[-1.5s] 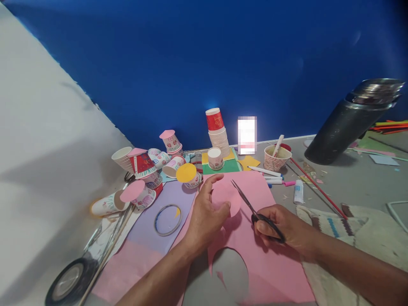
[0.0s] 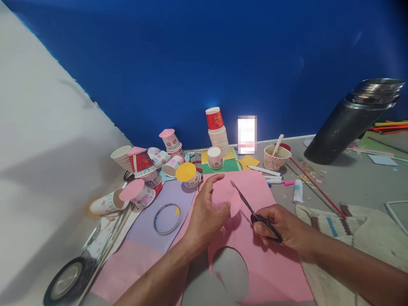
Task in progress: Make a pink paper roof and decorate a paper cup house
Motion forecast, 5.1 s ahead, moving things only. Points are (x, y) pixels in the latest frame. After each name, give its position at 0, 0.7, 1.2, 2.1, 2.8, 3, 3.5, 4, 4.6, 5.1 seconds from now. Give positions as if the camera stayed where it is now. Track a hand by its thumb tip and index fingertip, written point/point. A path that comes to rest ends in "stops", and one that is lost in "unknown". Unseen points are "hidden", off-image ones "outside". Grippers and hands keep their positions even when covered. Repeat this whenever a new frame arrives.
pink paper circle: (227, 198) (245, 222) (251, 208) (247, 210) (263, 225) (262, 221) (242, 200) (244, 201) (251, 206) (253, 208)
black-handled scissors: (254, 214) (267, 199) (274, 192) (270, 193) (240, 204) (239, 203) (260, 200) (245, 203) stops
left hand: (222, 206)/(223, 177) (244, 226)/(243, 190) (248, 209)/(239, 205) (242, 211)/(230, 219) (261, 222)/(260, 227) (259, 221)/(254, 227) (240, 203)/(236, 206) (240, 204)/(236, 201) (252, 210)/(250, 213) (252, 208)/(250, 220)
right hand: (250, 232)/(262, 240) (254, 221)/(256, 212) (256, 208)/(270, 209) (255, 201)/(263, 207) (258, 230)/(266, 231) (262, 231)/(269, 238) (261, 209)/(262, 211) (261, 208)/(252, 192) (257, 209)/(260, 205) (254, 211)/(253, 205)

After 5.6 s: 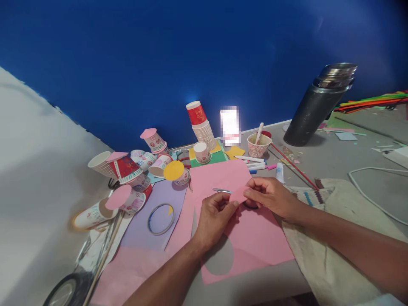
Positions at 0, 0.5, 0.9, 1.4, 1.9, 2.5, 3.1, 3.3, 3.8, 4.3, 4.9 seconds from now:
pink paper circle: (239, 196) (238, 198) (239, 198) (239, 197) (239, 198) (240, 200) (241, 206) (241, 208) (241, 206) (238, 205) (235, 202)
left hand: (243, 200)/(241, 207) (242, 201)/(241, 207) (237, 200)/(237, 209) (237, 202)/(235, 213) (243, 203)/(241, 212) (245, 205)/(239, 201) (244, 213)/(241, 200) (245, 214)/(240, 201) (243, 212)/(239, 201) (240, 209)/(238, 200) (240, 206)/(235, 197)
right hand: (240, 194)/(248, 198) (242, 194)/(247, 201) (240, 202)/(249, 204) (241, 201)/(249, 208) (241, 201)/(253, 207) (244, 205)/(243, 202) (249, 212)/(235, 195) (250, 214)/(234, 196) (249, 213)/(230, 194) (251, 207)/(233, 188) (247, 197)/(246, 202)

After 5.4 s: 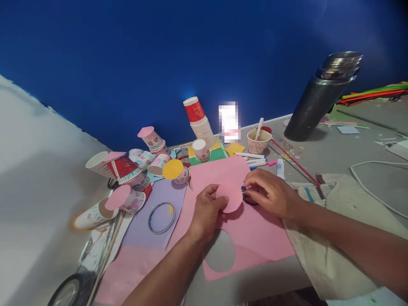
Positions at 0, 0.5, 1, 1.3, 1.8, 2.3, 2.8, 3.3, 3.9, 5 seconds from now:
pink paper circle: (229, 198) (212, 184) (206, 178) (205, 178) (208, 182) (208, 182) (207, 183) (208, 183) stops
black-handled scissors: (245, 193) (243, 190) (243, 188) (241, 194) (240, 202) stops
left hand: (231, 198)/(224, 190) (214, 187)/(210, 181) (209, 183)/(206, 185) (206, 182)/(202, 186) (211, 184)/(207, 184) (213, 184)/(208, 186) (212, 186)/(206, 188) (212, 188)/(210, 185) stops
right hand: (249, 188)/(247, 192) (250, 192)/(250, 192) (241, 199)/(250, 200) (238, 209)/(255, 206) (238, 215)/(257, 210) (240, 213)/(257, 211) (238, 216)/(257, 210) (241, 213)/(258, 210) stops

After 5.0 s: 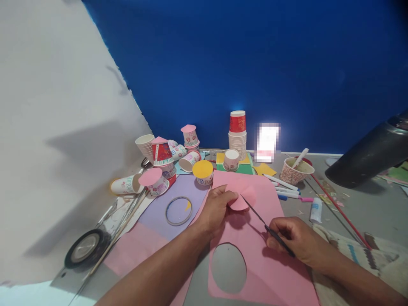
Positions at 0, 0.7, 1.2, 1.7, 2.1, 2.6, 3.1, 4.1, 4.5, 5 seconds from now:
pink paper circle: (241, 196) (241, 196) (237, 197) (234, 183) (242, 187) (245, 194) (257, 206) (259, 216) (262, 217) (264, 219)
black-handled scissors: (267, 227) (267, 227) (267, 226) (264, 215) (270, 219) (267, 220) (275, 229) stops
left hand: (241, 197)/(240, 199) (240, 200)/(234, 201) (236, 196)/(230, 199) (239, 183)/(231, 189) (245, 195)/(240, 190) (250, 201)/(242, 197) (266, 215)/(258, 211) (257, 208)/(250, 212) (261, 209)/(255, 212) (264, 211)/(257, 215)
right hand: (262, 242)/(284, 244) (260, 244)/(282, 244) (263, 240)/(281, 242) (273, 225)/(267, 218) (279, 229)/(282, 226) (278, 232)/(281, 230) (265, 213)/(273, 219) (267, 215)/(274, 224) (272, 211)/(275, 219) (272, 214)/(272, 222)

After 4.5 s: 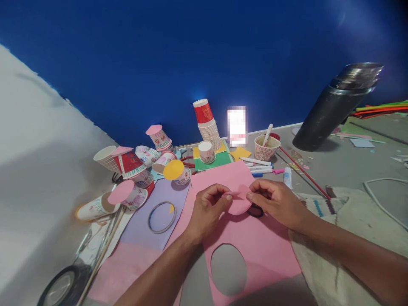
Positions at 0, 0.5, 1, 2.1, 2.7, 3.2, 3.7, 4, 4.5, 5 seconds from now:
pink paper circle: (238, 201) (240, 203) (239, 206) (241, 216) (244, 204) (238, 195) (241, 197) (242, 204) (243, 205) (234, 197)
left hand: (235, 195)/(231, 199) (238, 195)/(234, 201) (239, 197)/(236, 196) (240, 203)/(238, 209) (243, 200)/(241, 216) (247, 206)/(239, 214) (233, 194)/(228, 206) (239, 198)/(232, 198) (241, 198)/(234, 205) (234, 190)/(227, 198)
right hand: (246, 193)/(251, 199) (246, 196)/(249, 202) (245, 198)/(248, 205) (243, 201)/(247, 210) (248, 201)/(245, 207) (256, 194)/(247, 187) (253, 188)/(252, 194) (246, 194)/(246, 194) (247, 192)/(245, 191) (251, 188)/(252, 196)

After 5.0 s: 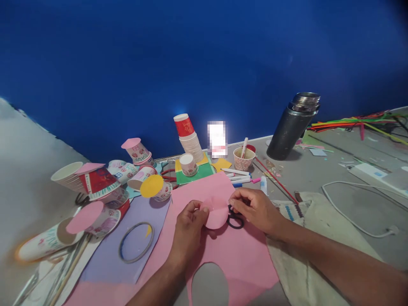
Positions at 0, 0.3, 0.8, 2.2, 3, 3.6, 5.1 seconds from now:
pink paper circle: (215, 212) (208, 206) (205, 204) (210, 211) (212, 223) (211, 226) (214, 226)
white and blue glue tube: (264, 185) (264, 185) (264, 185) (242, 186) (224, 212) (222, 217) (225, 219)
left hand: (214, 205)/(209, 214) (207, 201)/(201, 206) (204, 201)/(199, 203) (207, 207)/(200, 213) (215, 219)/(208, 204) (218, 215)/(209, 209) (217, 218)/(214, 206)
right hand: (231, 202)/(232, 209) (233, 195)/(235, 201) (255, 160)/(257, 168) (237, 188)/(237, 184) (220, 214)/(218, 211) (219, 219)/(216, 218) (222, 221)/(217, 220)

